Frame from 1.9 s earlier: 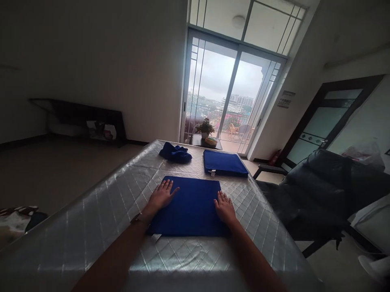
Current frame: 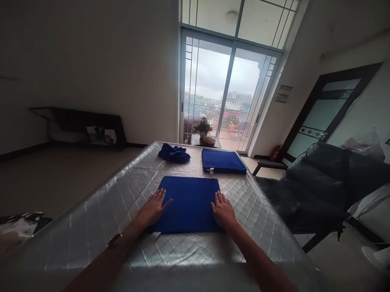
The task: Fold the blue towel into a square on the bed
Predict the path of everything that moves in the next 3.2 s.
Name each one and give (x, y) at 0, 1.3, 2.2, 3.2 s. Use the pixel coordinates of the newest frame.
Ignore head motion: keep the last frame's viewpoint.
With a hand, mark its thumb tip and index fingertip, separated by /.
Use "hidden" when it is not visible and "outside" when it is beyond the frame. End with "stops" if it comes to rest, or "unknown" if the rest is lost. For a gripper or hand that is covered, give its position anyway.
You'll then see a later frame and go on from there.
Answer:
left hand: (170, 203)/(165, 192) (179, 214)/(175, 200) (180, 219)/(176, 204) (159, 229)/(158, 212)
right hand: (212, 203)/(216, 193) (214, 207)/(216, 197) (215, 223)/(218, 211) (215, 223)/(219, 211)

